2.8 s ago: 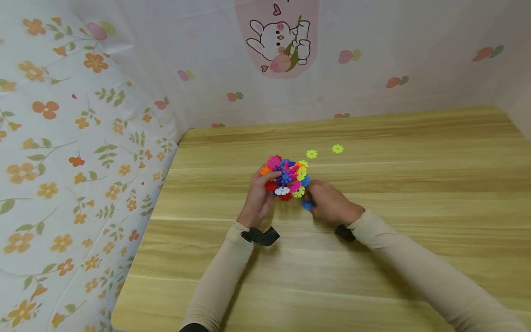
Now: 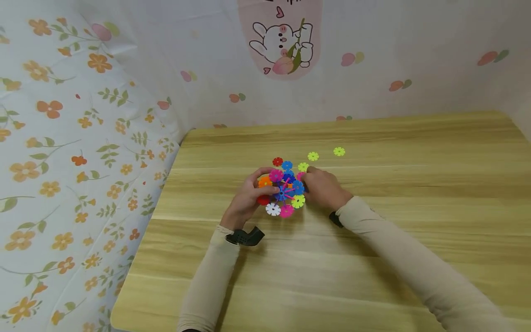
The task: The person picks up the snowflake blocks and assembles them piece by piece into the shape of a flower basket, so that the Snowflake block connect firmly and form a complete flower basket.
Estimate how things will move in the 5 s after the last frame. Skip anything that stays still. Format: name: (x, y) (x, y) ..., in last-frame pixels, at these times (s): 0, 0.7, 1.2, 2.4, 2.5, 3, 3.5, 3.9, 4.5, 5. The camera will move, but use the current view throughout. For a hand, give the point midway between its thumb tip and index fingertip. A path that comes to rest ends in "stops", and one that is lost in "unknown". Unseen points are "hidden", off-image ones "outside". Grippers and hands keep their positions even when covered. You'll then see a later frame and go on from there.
multicolored snowflake block basket: (281, 194) (296, 197) (299, 199) (307, 207) (307, 204) (313, 187) (321, 182) (350, 186) (394, 160) (397, 162)
blue snowflake block: (298, 187) (316, 210) (319, 211) hidden hidden hidden hidden hidden hidden hidden
blue snowflake block: hidden (309, 174) (308, 179) (314, 190) (314, 189) (326, 174) hidden hidden hidden hidden
left hand: (281, 180) (297, 184) (299, 186) (306, 190) (306, 189) (299, 181) (310, 176) (339, 189) (358, 166) (291, 191)
right hand: (307, 192) (314, 171) (313, 178) (324, 190) (323, 190) (330, 171) (327, 177) (362, 182) (412, 158) (345, 168)

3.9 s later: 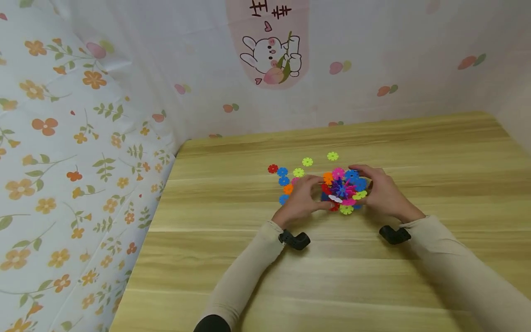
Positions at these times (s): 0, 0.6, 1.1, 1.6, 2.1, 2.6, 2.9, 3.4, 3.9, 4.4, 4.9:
multicolored snowflake block basket: (344, 190) (386, 163) stops
blue snowflake block: (284, 200) (284, 200) (284, 200) (277, 201) (279, 198) (290, 196) (297, 197) (300, 199) (300, 199) (301, 201) (286, 197)
orange snowflake block: (288, 189) (288, 189) (288, 189) (289, 191) (302, 198) (323, 203) (319, 196) (310, 196) (311, 195) (308, 198) (297, 195)
left hand: (334, 193) (351, 170) (287, 197) (285, 204) (282, 197) (293, 195) (300, 196) (304, 197) (306, 197) (308, 198) (300, 196)
right hand: (356, 185) (403, 160) (338, 172) (295, 191) (302, 199) (324, 207) (321, 200) (315, 197) (316, 197) (314, 199) (302, 194)

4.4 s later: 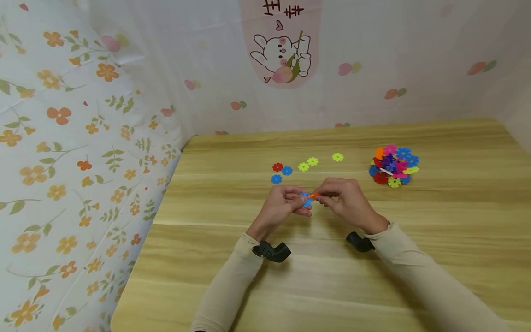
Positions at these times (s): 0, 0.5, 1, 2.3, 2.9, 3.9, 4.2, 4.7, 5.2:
blue snowflake block: (305, 199) (291, 195) (282, 190) (296, 194) (296, 195) (290, 196) stops
orange snowflake block: (313, 196) (301, 193) (293, 188) (307, 193) (309, 194) (300, 196) stops
pink snowflake block: (302, 181) (302, 181) (302, 181) (318, 186) (320, 188) (314, 194) (315, 195) (317, 190) (313, 189)
yellow-green snowflake block: (338, 157) (338, 157) (338, 157) (338, 157) (338, 157) (338, 157) (338, 157) (341, 161) (340, 185)
left hand: (313, 197) (305, 194) (296, 189) (311, 194) (311, 196) (314, 194) stops
right hand: (318, 197) (307, 192) (297, 200) (319, 188) (321, 190) (316, 184) (337, 160) (345, 162) (339, 167)

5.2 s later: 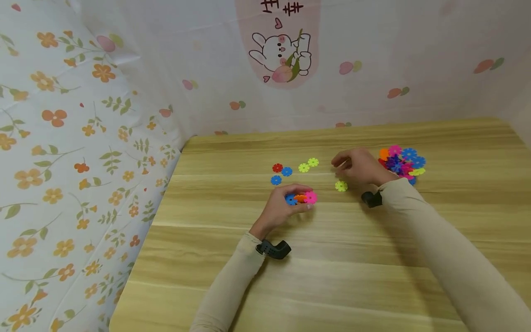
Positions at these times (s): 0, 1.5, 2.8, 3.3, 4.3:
blue snowflake block: (291, 199) (289, 200) (290, 201) (291, 202) (280, 196)
orange snowflake block: (300, 198) (298, 198) (299, 198) (299, 199) (289, 191)
pink snowflake block: (310, 197) (308, 196) (308, 197) (309, 200) (299, 189)
yellow-green snowflake block: (341, 186) (319, 191) (318, 195) (318, 196) (308, 185)
left hand: (315, 198) (313, 197) (315, 199) (316, 201) (305, 191)
right hand: (340, 168) (323, 191) (322, 196) (319, 198) (311, 182)

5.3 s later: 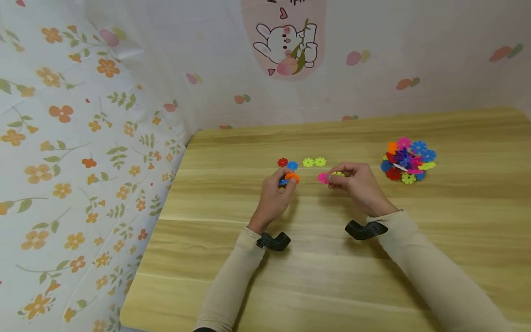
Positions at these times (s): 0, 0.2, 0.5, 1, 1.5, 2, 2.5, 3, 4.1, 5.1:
blue snowflake block: (283, 182) (280, 181) (291, 182) (292, 183) (295, 185) (299, 190) (303, 196) (299, 190) (303, 193) (309, 194)
orange snowflake block: (291, 178) (291, 176) (302, 178) (304, 178) (306, 180) (306, 180) (310, 189) (306, 184) (309, 187) (315, 188)
pink snowflake block: (324, 178) (319, 178) (314, 182) (315, 182) (317, 185) (316, 184) (317, 185) (317, 183) (322, 186) (326, 188)
yellow-green snowflake block: (337, 174) (330, 177) (324, 178) (327, 180) (328, 183) (328, 181) (327, 180) (328, 179) (333, 181) (338, 183)
left hand: (301, 179) (297, 175) (307, 177) (310, 179) (313, 180) (314, 180) (320, 178) (325, 183) (329, 184) (333, 186)

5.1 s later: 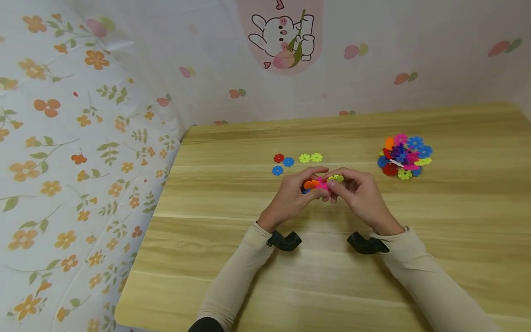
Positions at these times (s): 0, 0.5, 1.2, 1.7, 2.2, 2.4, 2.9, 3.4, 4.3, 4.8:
orange snowflake block: (311, 184) (316, 178) (314, 176) (318, 179) (320, 181) (322, 183) (322, 185) (324, 185) (318, 184) (319, 186)
pink snowflake block: (323, 184) (326, 179) (328, 173) (329, 180) (333, 180) stops
yellow-green snowflake block: (335, 179) (341, 175) (344, 168) (345, 176) (349, 176) (346, 178) (347, 177) (346, 176) (348, 177) (349, 180)
right hand: (329, 180) (332, 177) (334, 171) (334, 178) (337, 179) (337, 181) (338, 180) stops

